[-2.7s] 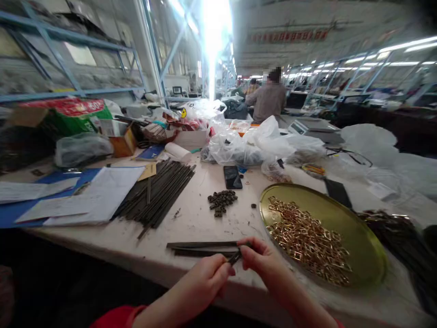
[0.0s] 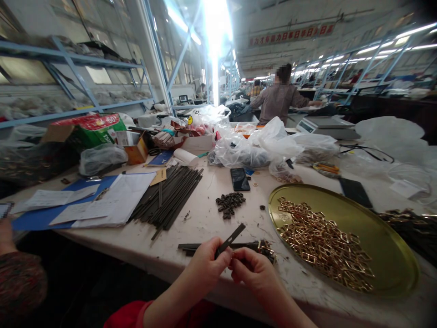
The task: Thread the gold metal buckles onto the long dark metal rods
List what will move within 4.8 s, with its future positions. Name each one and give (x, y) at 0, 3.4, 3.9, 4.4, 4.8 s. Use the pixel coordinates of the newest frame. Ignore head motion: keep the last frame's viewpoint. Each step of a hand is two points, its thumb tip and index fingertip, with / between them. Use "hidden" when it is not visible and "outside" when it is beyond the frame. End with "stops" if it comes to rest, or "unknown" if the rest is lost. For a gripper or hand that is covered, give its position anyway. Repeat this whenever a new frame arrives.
long dark strap: (222, 248) hidden (212, 244) (219, 254) (218, 251)
left hand: (233, 250)/(228, 260) (113, 217)/(126, 215) (208, 246)/(213, 260) (220, 260)/(221, 268) (226, 254)/(222, 260)

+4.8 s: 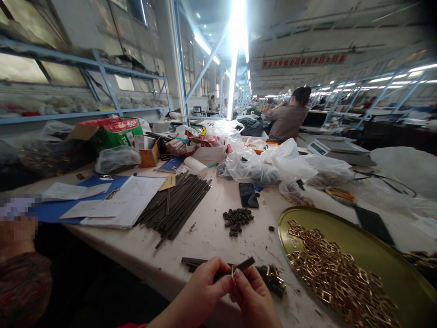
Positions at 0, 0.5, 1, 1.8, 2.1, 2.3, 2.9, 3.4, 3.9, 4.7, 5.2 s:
long dark strap: (229, 272) (226, 269) (225, 289) (227, 274) (222, 268) (230, 272) (231, 285) (230, 279) (238, 279) (228, 253) (225, 262)
gold metal buckle: (234, 272) (227, 270) (233, 289) (234, 273) (229, 264) (233, 271) (243, 292) (238, 282) hidden hidden hidden
small dark loop: (271, 229) (271, 229) (271, 229) (271, 229) (271, 229) (271, 229) (271, 229) (271, 229) (271, 229) (251, 235) (236, 258)
left hand: (238, 278)/(233, 284) (229, 272)/(223, 278) (236, 289)/(230, 297) (232, 282)/(233, 282) (231, 266)/(230, 273) (229, 269)/(231, 284) (229, 288)/(231, 256) (227, 279)/(228, 249) (235, 284)/(242, 286) (236, 252)/(232, 260) (231, 259)/(232, 268)
right hand: (236, 273)/(234, 276) (235, 273)/(235, 271) (241, 302)/(237, 292) (238, 277)/(240, 277) (236, 278)/(229, 266) (238, 275)/(232, 264) (238, 292)/(238, 289) (241, 273)/(234, 283) (236, 266)/(237, 282) (255, 238)/(256, 240) (236, 263)/(237, 264)

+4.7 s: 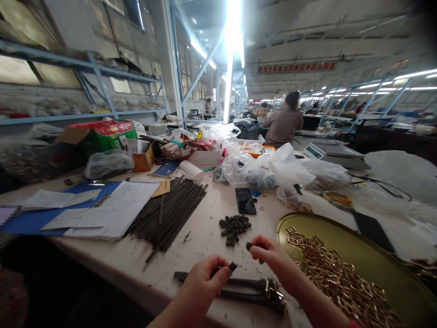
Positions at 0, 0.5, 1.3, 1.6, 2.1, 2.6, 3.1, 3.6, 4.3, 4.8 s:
long dark strap: (224, 269) (220, 281) (219, 276) (218, 277) (223, 295) (225, 300) (215, 287) (215, 292) (215, 314) (220, 326)
gold metal buckle: hidden hidden hidden hidden hidden hidden hidden hidden (229, 307) (232, 321)
small dark loop: (249, 246) (233, 276) (239, 270) (234, 273) (230, 295) (230, 298) (220, 285) (222, 284) hidden hidden
left hand: (232, 268)/(228, 277) (227, 278)/(228, 288) (225, 276)/(225, 284) (221, 278)/(221, 287) (223, 298)/(225, 305) (224, 300)/(230, 297) (216, 287)/(221, 269) (219, 278)/(213, 279) (222, 318)/(217, 323) outside
right hand: (253, 249)/(254, 252) (233, 283)/(233, 284) (234, 277)/(237, 280) (229, 277)/(234, 282) (230, 291)/(223, 301) (228, 298)/(230, 301) (225, 279)/(220, 268) (223, 286)/(218, 269) (234, 319)/(230, 288) outside/(222, 317)

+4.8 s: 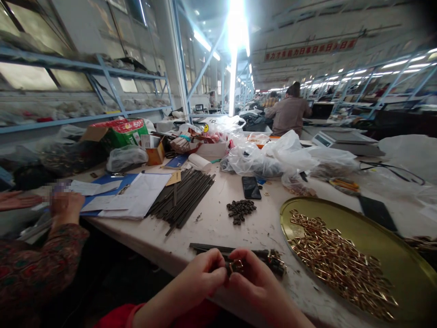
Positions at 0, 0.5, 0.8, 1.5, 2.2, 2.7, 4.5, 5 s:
long dark strap: (227, 269) (225, 265) (224, 257) (230, 275) (238, 286) (238, 280) (224, 236) (227, 238)
gold metal buckle: (236, 266) (236, 268) (242, 259) (246, 277) hidden hidden hidden hidden
small dark loop: hidden hidden (228, 257) (233, 275) (241, 286) (240, 281) hidden hidden
left hand: (225, 275)/(224, 276) (222, 266)/(225, 265) (224, 260)/(224, 260) (234, 276)/(232, 277) (233, 290)/(235, 307) (234, 284)/(238, 298) (231, 236)/(229, 237) (208, 202)/(205, 199)
right hand: (231, 271)/(229, 264) (229, 265)/(228, 264) (230, 252)/(231, 257) (237, 277)/(237, 279) (247, 289)/(235, 272) (245, 282)/(234, 266) unknown

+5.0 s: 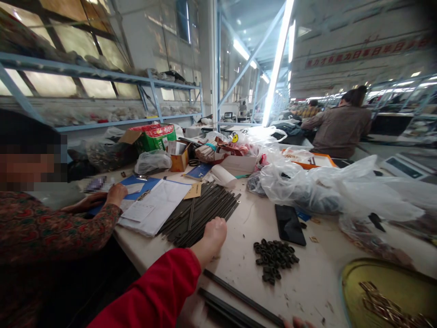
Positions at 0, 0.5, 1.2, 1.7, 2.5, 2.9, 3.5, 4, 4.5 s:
long dark strap: hidden (224, 276) outside (233, 319) outside outside outside outside outside
small dark loop: hidden hidden hidden (299, 257) outside outside outside outside hidden
left hand: (231, 231)/(228, 225) (228, 268)/(233, 269) outside/(257, 325) (248, 310)/(253, 303) outside outside outside outside outside

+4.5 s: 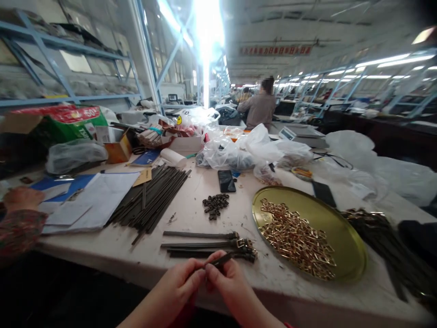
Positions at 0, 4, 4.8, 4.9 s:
long dark strap: (213, 264) (181, 253) (191, 251) (191, 253)
left hand: (209, 271)/(212, 279) (190, 256)/(191, 261) (203, 248)/(200, 261) (206, 252)/(202, 267)

